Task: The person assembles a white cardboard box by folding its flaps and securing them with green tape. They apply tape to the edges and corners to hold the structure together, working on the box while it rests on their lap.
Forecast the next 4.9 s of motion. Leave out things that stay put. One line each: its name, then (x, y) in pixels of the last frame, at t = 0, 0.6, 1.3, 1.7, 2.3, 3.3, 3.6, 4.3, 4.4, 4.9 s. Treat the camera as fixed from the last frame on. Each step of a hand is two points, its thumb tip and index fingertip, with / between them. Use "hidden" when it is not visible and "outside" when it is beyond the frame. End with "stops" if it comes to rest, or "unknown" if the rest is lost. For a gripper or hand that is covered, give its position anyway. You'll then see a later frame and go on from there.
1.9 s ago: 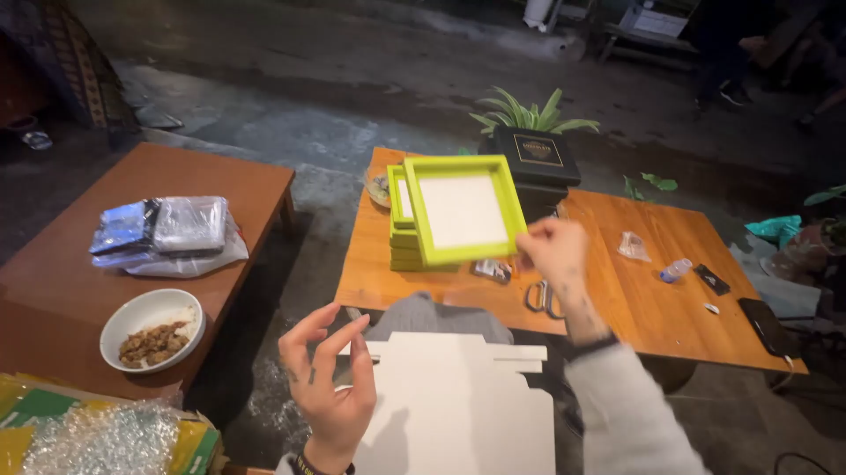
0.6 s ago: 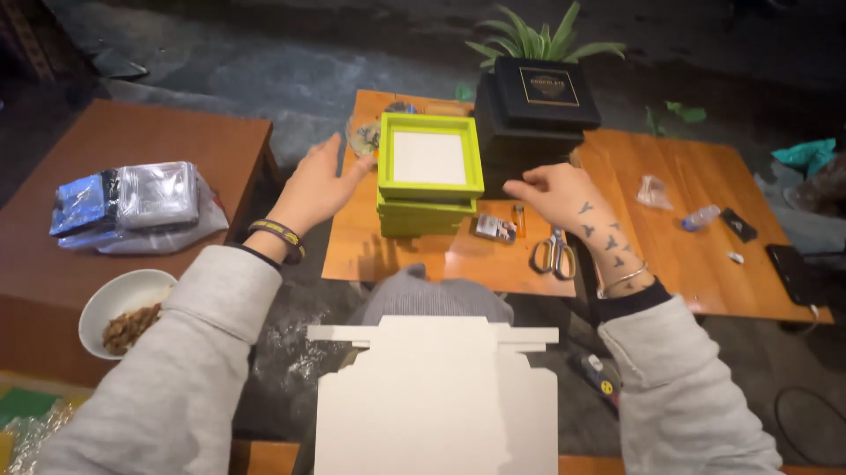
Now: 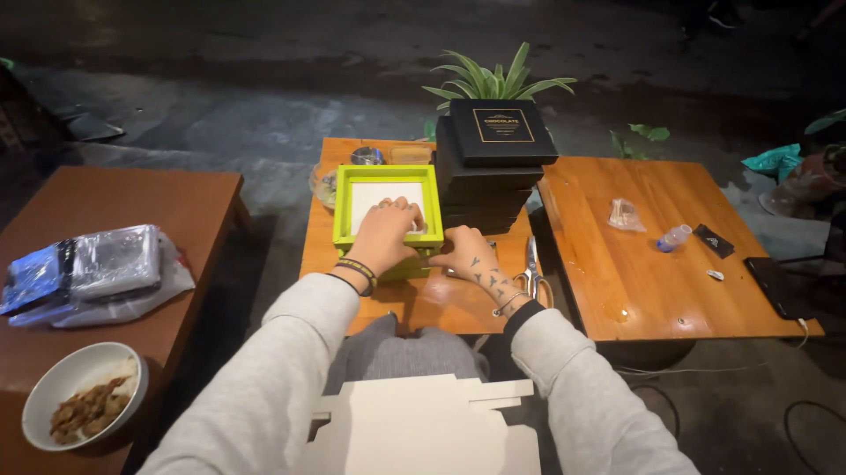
white and green cardboard box blank: (416, 435) (416, 435) outside outside outside (440, 429) (440, 429) (440, 429) (440, 429) outside
left hand: (414, 259)/(415, 228) (400, 259)/(388, 244) outside outside outside (458, 135)/(458, 115) (459, 152)/(453, 133) (433, 288)/(431, 287) (431, 348)/(420, 344) (380, 445)/(393, 398)
right hand: (424, 266)/(439, 255) (455, 301)/(447, 285) outside outside outside (564, 123)/(576, 134) (534, 142)/(532, 135) (560, 289)/(550, 268) (524, 364)/(513, 338) (455, 440)/(445, 414)

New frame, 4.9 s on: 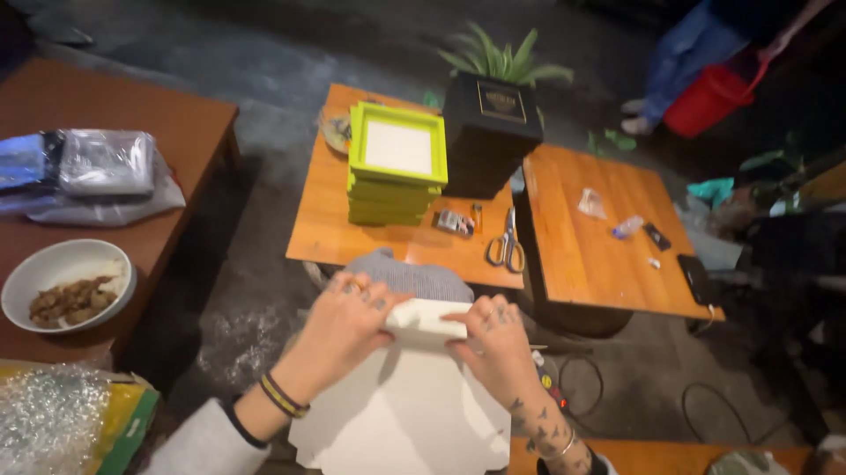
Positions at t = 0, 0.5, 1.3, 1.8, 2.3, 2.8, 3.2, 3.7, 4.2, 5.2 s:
white and green cardboard box blank: (403, 402) (405, 432) (401, 409) (415, 371) (406, 437) (412, 419) (410, 428) (406, 422) (407, 438) (412, 416)
left hand: (389, 336)/(410, 295) (376, 380)/(392, 360) (395, 385)/(395, 345) (405, 386)/(382, 338) (388, 364)/(405, 350) (408, 333)/(403, 336) (408, 329)/(406, 331) (410, 325)/(407, 322) (408, 373)/(415, 331) (411, 316)/(409, 313)
right hand: (449, 340)/(446, 316) (429, 386)/(424, 371) (403, 397)/(401, 346) (420, 388)/(460, 343) (459, 377)/(440, 362) (446, 340)/(444, 336) (447, 335)/(446, 334) (440, 330)/(444, 327) (434, 365)/(421, 337) (446, 320)/(452, 318)

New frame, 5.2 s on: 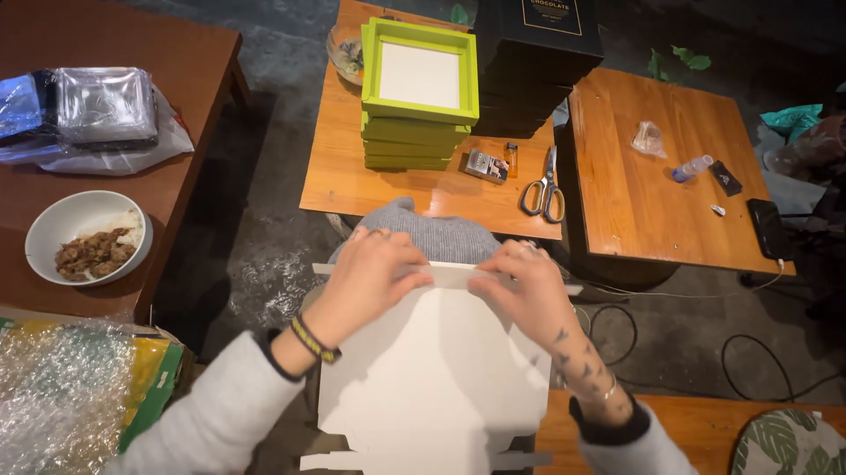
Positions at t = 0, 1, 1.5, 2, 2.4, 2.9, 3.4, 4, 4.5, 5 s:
white and green cardboard box blank: (434, 369) (439, 383) (434, 379) (438, 376) (435, 377) (437, 385) (483, 333) (438, 350) (432, 388) (432, 390)
left hand: (427, 277)/(425, 274) (411, 322)/(422, 287) (435, 311)/(430, 297) (435, 295)/(429, 294) (415, 292)/(385, 232) (453, 296)/(445, 284) (388, 278)/(386, 249) (419, 286)/(430, 222) (440, 357)/(430, 296) (436, 354)/(403, 284)
right hand: (469, 281)/(475, 278) (488, 323)/(472, 288) (463, 312)/(468, 298) (451, 291)/(463, 299) (471, 292)/(537, 250) (600, 315)/(673, 292) (552, 275)/(558, 238) (460, 296)/(457, 265) (442, 353)/(441, 302) (454, 350)/(503, 300)

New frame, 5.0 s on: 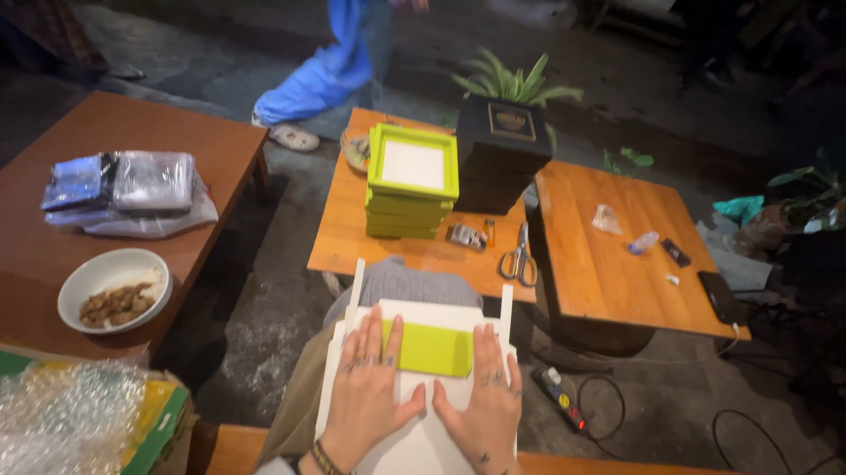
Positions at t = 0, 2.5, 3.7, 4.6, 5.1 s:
white and green cardboard box blank: (420, 412) (435, 351) (431, 377) (429, 397) (431, 401)
left hand: (425, 385)/(398, 317) (420, 357)/(413, 328) (428, 308)/(434, 286) (413, 338)/(420, 309) (421, 336)/(418, 314)
right hand: (440, 380)/(478, 331) (457, 362)/(489, 324) (464, 314)/(466, 305) (479, 353)/(469, 323) (478, 337)/(470, 323)

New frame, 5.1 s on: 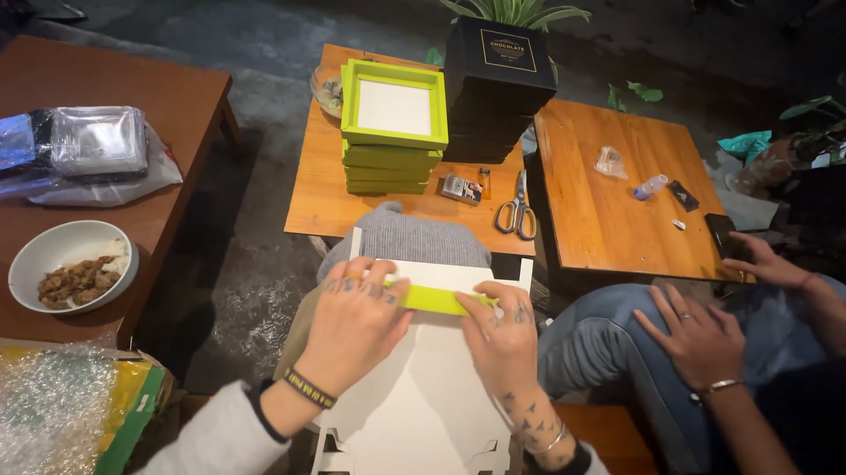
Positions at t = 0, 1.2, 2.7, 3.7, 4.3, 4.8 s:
white and green cardboard box blank: (420, 383) (423, 380) (416, 376) (443, 332) (418, 370) (412, 377)
left hand: (407, 310)/(402, 286) (400, 305)/(409, 284) (406, 282)/(381, 236) (407, 307)/(354, 160) (390, 276)/(385, 284) (409, 358)/(414, 295)
right hand: (472, 308)/(462, 294) (461, 320)/(444, 289) (456, 292)/(549, 230) (513, 285)/(521, 274) (466, 300)/(459, 294) (424, 349)/(414, 299)

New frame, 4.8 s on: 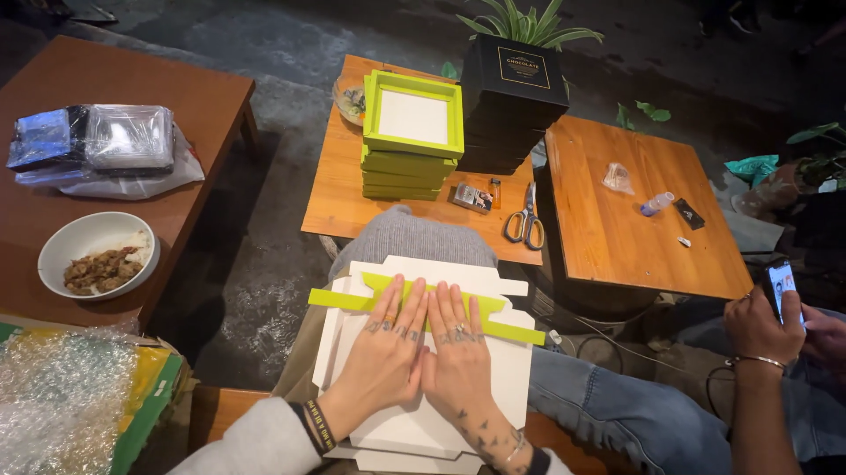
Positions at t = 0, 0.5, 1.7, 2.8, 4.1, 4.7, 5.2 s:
white and green cardboard box blank: (426, 369) (423, 370) (425, 371) (426, 375) (427, 373) (435, 337) (427, 311)
left hand: (423, 352)/(431, 291) (401, 330)/(381, 273) (417, 297)/(420, 298) (407, 310)/(407, 290) (393, 309)/(409, 278) (424, 312)/(421, 314) (436, 293)/(424, 252)
right hand: (436, 344)/(430, 295) (466, 340)/(494, 292) (454, 297)/(451, 287) (465, 306)/(462, 300) (480, 333)/(473, 295) (450, 316)/(452, 311) (444, 291)/(478, 265)

